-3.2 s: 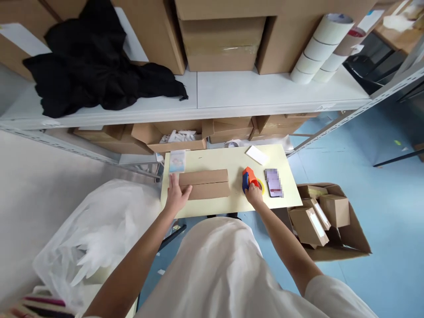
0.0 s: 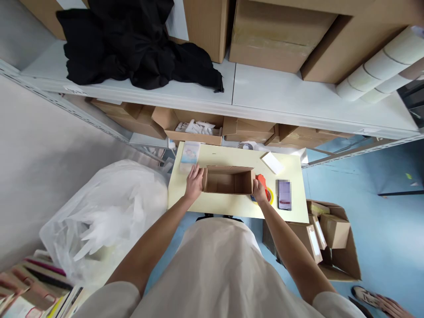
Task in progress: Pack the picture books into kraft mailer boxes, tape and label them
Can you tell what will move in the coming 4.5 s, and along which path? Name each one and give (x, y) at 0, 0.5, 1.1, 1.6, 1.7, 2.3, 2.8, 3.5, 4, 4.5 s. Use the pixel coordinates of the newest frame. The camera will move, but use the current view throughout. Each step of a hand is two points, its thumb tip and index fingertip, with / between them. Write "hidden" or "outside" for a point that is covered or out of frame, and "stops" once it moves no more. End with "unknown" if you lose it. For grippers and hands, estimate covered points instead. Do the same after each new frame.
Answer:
pastel picture book: (190, 154) (190, 154) (190, 154) (190, 154) (190, 154) (190, 154) (190, 154) (189, 153) (190, 154) (175, 156)
left hand: (204, 177)/(206, 169) (209, 181)/(210, 170) (212, 195)/(209, 168) (213, 200)/(210, 169) (213, 202)/(209, 170) (212, 201)/(208, 169) (212, 201)/(208, 168) (186, 160)/(181, 158) (185, 163)/(183, 157) (163, 160)/(164, 153)

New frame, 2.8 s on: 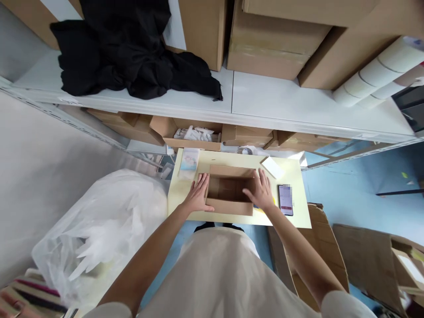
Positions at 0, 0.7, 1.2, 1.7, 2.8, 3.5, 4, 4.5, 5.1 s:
small kraft mailer box: (231, 189) (230, 190) (228, 188) (227, 189) (228, 192) (226, 186) (224, 183) (224, 189) (229, 186)
pastel picture book: (189, 161) (189, 160) (190, 160) (175, 165) (226, 194) (226, 194) hidden hidden hidden
left hand: (213, 210)/(208, 176) (186, 167)/(180, 165) (185, 170)/(182, 163) (162, 169)/(163, 162) (196, 194)/(198, 186) (208, 198)/(210, 192) (208, 186)/(202, 176) (207, 190)/(205, 175) (219, 197)/(221, 181)
right hand: (245, 187)/(253, 171) (239, 204)/(255, 187) (238, 204)/(254, 186) (236, 201)/(251, 182) (254, 195)/(263, 181) (246, 198)/(242, 194) (244, 187)/(244, 162) (247, 194)/(237, 182) (257, 206)/(259, 200)

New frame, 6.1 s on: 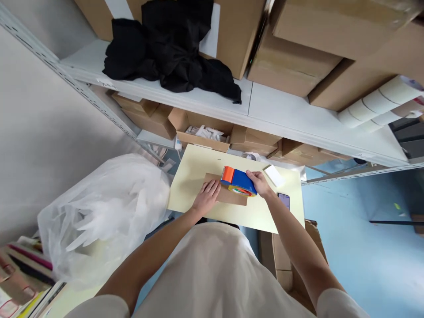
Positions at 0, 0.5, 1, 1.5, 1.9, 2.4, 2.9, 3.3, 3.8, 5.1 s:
small kraft mailer box: (225, 192) (218, 192) (218, 192) (218, 192) (218, 192) (218, 192) (218, 192) (218, 192) (219, 190) (239, 181)
orange and blue tape dispenser: (238, 181) (235, 182) (233, 183) (234, 184) (234, 185) (231, 186) (233, 187) (229, 186) (230, 186) (260, 193)
left hand: (216, 200)/(222, 186) (222, 174)/(225, 177) (221, 176)/(220, 180) (219, 174)/(222, 179) (223, 176)/(223, 180) (220, 179)/(221, 182) (198, 177)/(197, 180) (203, 182)/(202, 181) (205, 191)/(202, 180) (216, 200)/(220, 172)
right hand: (246, 171)/(252, 183) (246, 175)/(251, 186) (243, 175)/(249, 186) (243, 176)/(249, 187) (244, 177)/(250, 188) (241, 177)/(249, 188) (240, 178)/(251, 189) (236, 178)/(248, 189) (236, 178)/(248, 189) (262, 188)/(266, 196)

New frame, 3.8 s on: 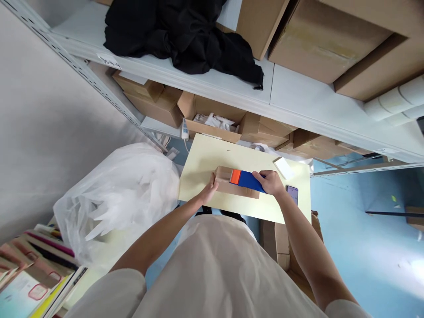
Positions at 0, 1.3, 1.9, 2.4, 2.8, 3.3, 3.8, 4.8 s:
small kraft mailer box: (237, 185) (250, 177) (253, 177) (245, 180) (242, 180) (247, 182) (241, 181) (233, 178)
orange and blue tape dispenser: (248, 180) (270, 188) (277, 191) (269, 187) (280, 186) (278, 189) (276, 194) (276, 194)
left hand: (218, 184)/(212, 172) (228, 192)/(232, 165) (256, 199)/(258, 173) (254, 200)/(258, 188) (254, 200)/(258, 188) (240, 181)/(233, 162) unknown
right hand: (253, 172)/(264, 184) (274, 182)/(277, 189) (282, 186)/(286, 194) (266, 179)/(268, 183) (264, 183)/(264, 183) (279, 198)/(280, 195) (257, 201)/(270, 186) (248, 181)/(247, 179)

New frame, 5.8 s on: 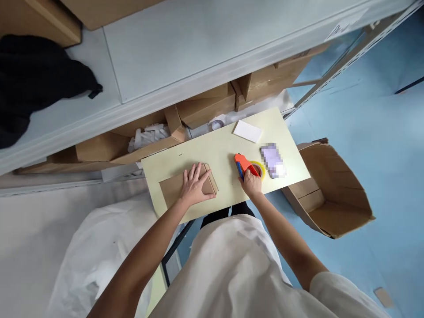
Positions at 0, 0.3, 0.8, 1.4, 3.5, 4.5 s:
small kraft mailer box: (188, 186) (191, 185) (192, 184) stops
orange and blue tape dispenser: (249, 168) (241, 177) (243, 186) (242, 189) (230, 208) (227, 208)
left hand: (214, 197)/(210, 171) (219, 175)/(213, 160) (238, 172)/(236, 171) (232, 170)/(233, 175) (212, 175)/(209, 171) (206, 186)/(207, 179)
right hand: (240, 178)/(243, 175) (246, 187)/(249, 186) (252, 195)/(252, 193) (248, 199)/(248, 197) (233, 202)/(229, 211) (230, 201)/(225, 206)

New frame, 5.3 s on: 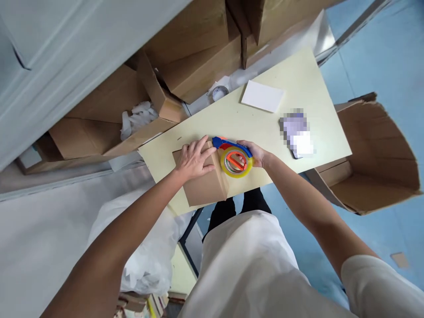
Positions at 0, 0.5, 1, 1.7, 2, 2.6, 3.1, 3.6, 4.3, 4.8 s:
small kraft mailer box: (201, 175) (201, 176) (196, 172) (189, 164) (184, 169) (185, 168) (195, 169) (196, 170) (185, 169) (184, 171)
orange and blue tape dispenser: (233, 156) (237, 171) (236, 159) (230, 155) (230, 153) (240, 192) (225, 147) (247, 180) (227, 152) (244, 160)
left hand: (215, 167)/(215, 149) (209, 162)/(204, 148) (200, 154)/(202, 146) (188, 157)/(171, 142) (203, 158)/(193, 136) (202, 157)/(190, 136) (202, 158)/(189, 134) (202, 158)/(189, 134) (198, 171)/(179, 149) (208, 173)/(195, 146)
right hand: (236, 140)/(231, 149) (237, 156)/(232, 162) (236, 146)/(231, 154) (233, 140)/(227, 145) (230, 135)/(225, 138) (245, 178)/(238, 185) (226, 133)/(221, 142) (248, 166)/(243, 174) (229, 137)/(223, 145) (238, 145)/(236, 152)

